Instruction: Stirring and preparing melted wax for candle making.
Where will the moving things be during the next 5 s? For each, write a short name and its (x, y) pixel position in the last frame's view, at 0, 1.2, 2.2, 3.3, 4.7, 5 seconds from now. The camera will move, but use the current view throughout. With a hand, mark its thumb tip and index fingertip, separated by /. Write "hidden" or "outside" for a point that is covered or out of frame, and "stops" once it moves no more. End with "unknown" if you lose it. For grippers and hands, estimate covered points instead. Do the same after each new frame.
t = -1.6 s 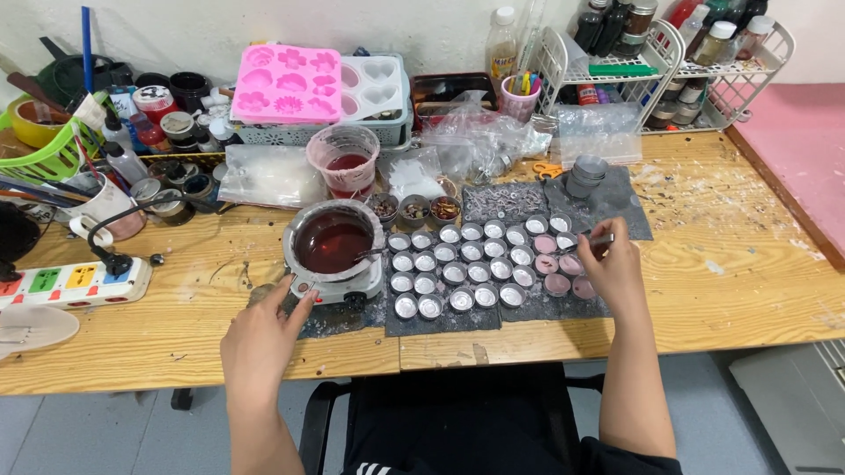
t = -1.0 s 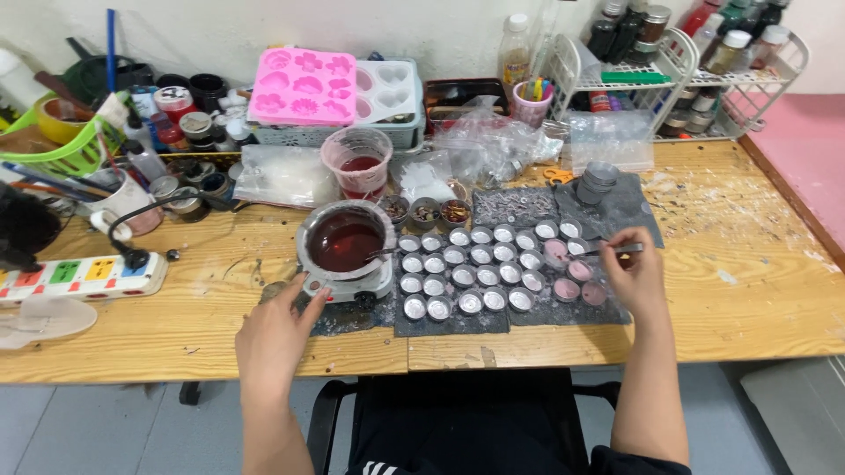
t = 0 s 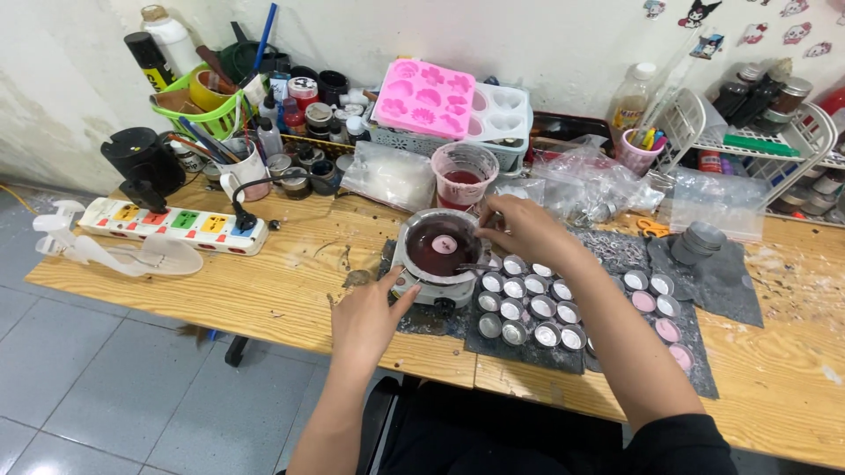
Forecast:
metal tweezers: (483, 227) (491, 239) (557, 246) hidden (541, 320) (541, 320)
metal spoon: (473, 267) (473, 267) (473, 267) (473, 267) (460, 225) (453, 232)
right hand: (476, 234)/(486, 222) (513, 238)/(509, 227) (572, 253)/(572, 242) (495, 284)/(501, 250) (480, 227)/(476, 222) (465, 245)/(464, 238)

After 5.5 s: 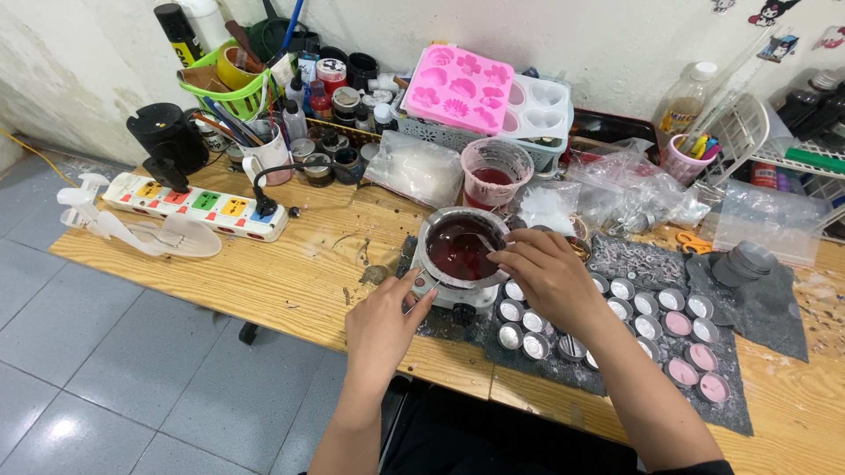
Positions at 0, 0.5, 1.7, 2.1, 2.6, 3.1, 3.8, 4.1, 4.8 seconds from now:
left hand: (433, 296)/(415, 271) (435, 296)/(417, 272) (417, 277)/(409, 250) (416, 278)/(409, 251) (415, 281)/(405, 253) stops
right hand: (506, 271)/(494, 255) (504, 270)/(494, 257) (517, 265)/(513, 258) (518, 265)/(512, 259) (514, 266)/(509, 260) (508, 267)/(503, 258) (507, 268)/(496, 261) (506, 267)/(500, 257) (509, 259)/(506, 251)

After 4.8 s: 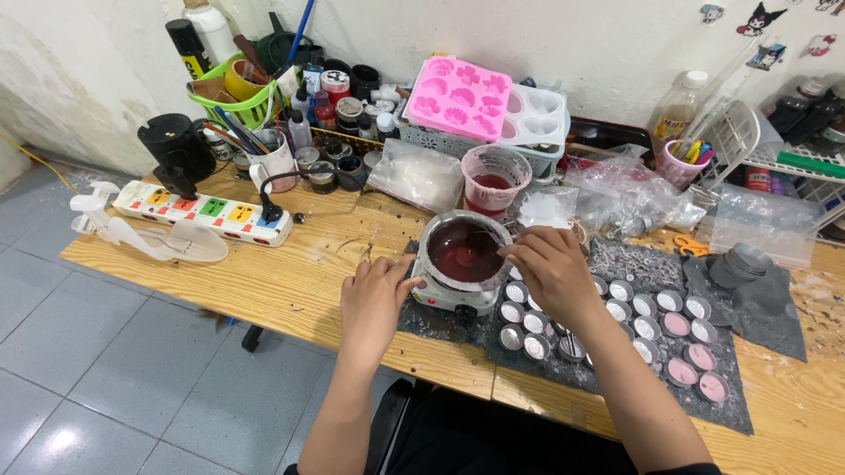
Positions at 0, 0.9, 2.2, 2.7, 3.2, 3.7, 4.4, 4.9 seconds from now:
metal spoon: (490, 245) (493, 241) (485, 247) (480, 251) (489, 253) (493, 248) (495, 242) (501, 261)
right hand: (508, 259)/(504, 251) (525, 243)/(517, 242) (498, 265)/(495, 258) (505, 265)/(497, 260) (510, 262)/(506, 259) (513, 258)/(510, 255) (513, 255)/(511, 250) (524, 243)/(513, 250)

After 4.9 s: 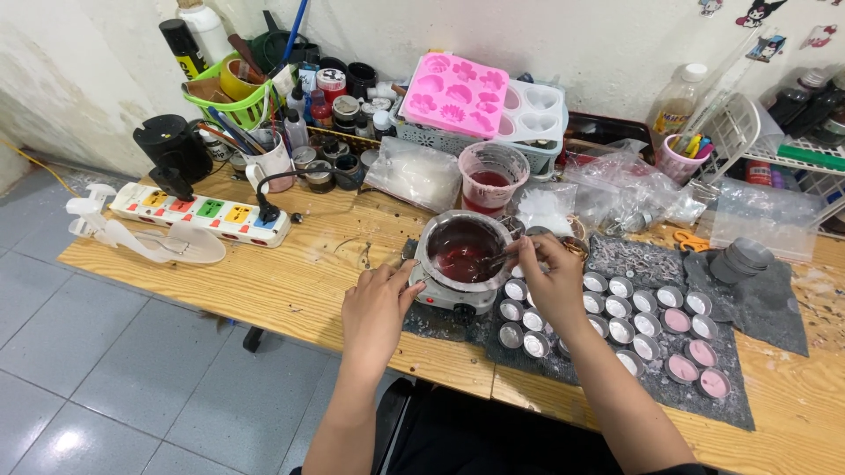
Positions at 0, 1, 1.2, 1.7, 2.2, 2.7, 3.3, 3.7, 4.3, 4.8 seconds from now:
metal tweezers: hidden hidden hidden hidden (565, 323) (588, 286) (478, 239) (481, 236) (506, 235) (481, 238)
round metal tealight tin: (452, 259) (452, 259) (452, 259) (452, 259) (452, 259) (452, 259) (452, 259) (448, 251) (477, 253) (468, 260)
right hand: (522, 241)/(511, 248) (518, 248)/(513, 249) (529, 242)/(516, 247) (509, 262)/(511, 248) (556, 310)/(581, 319) (590, 276)/(588, 277) (492, 244)/(488, 233) (501, 237)/(498, 228) (525, 240)/(520, 231) (485, 243)/(487, 236)

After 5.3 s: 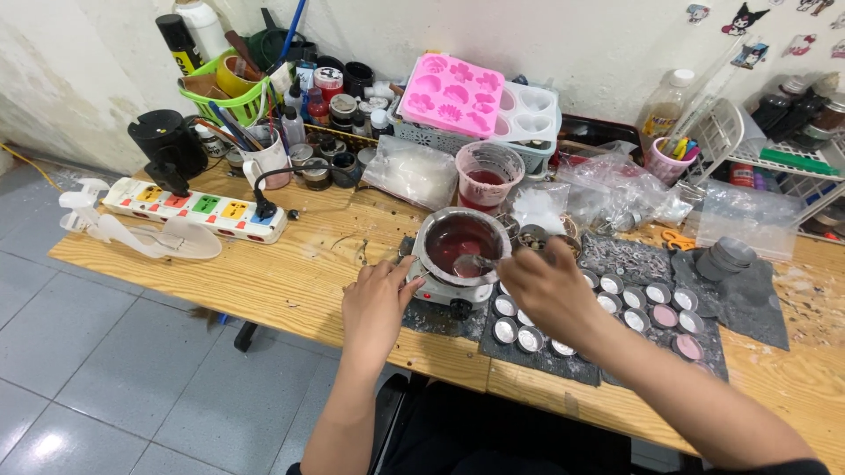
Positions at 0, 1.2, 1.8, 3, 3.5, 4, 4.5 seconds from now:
metal tweezers: (491, 264) (519, 278) (531, 263) (722, 341) (710, 348) (663, 311) (595, 312)
round metal tealight tin: (469, 267) (487, 262) (495, 251) (677, 327) (666, 343) (663, 340) (660, 338)
left hand: (423, 283)/(409, 260) (432, 293)/(414, 265) (488, 319)/(481, 288) (546, 283)/(556, 285) (549, 287)/(559, 289) (534, 316)/(545, 322) (437, 327)/(454, 340)
right hand: (516, 278)/(508, 274) (533, 296)/(538, 288) (544, 277)/(548, 269) (742, 353)/(744, 352) (720, 359)/(723, 352) (656, 319)/(664, 309) (597, 317)/(604, 317)

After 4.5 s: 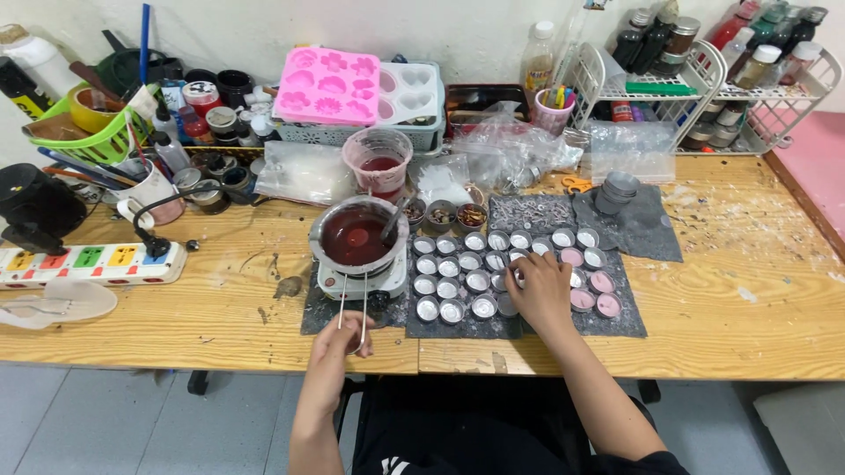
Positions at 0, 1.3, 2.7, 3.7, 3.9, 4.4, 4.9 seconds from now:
metal spoon: (392, 222) (361, 204) (383, 222) (350, 229) (353, 218) (347, 219) (344, 229)
left hand: (353, 320)/(373, 328) (263, 256)/(285, 258) stops
right hand: (507, 273)/(515, 271) (381, 215)/(377, 208) (405, 201)/(399, 207) (392, 229)/(386, 228) (391, 229)/(383, 224) (387, 232)/(375, 225) (381, 232)/(374, 231)

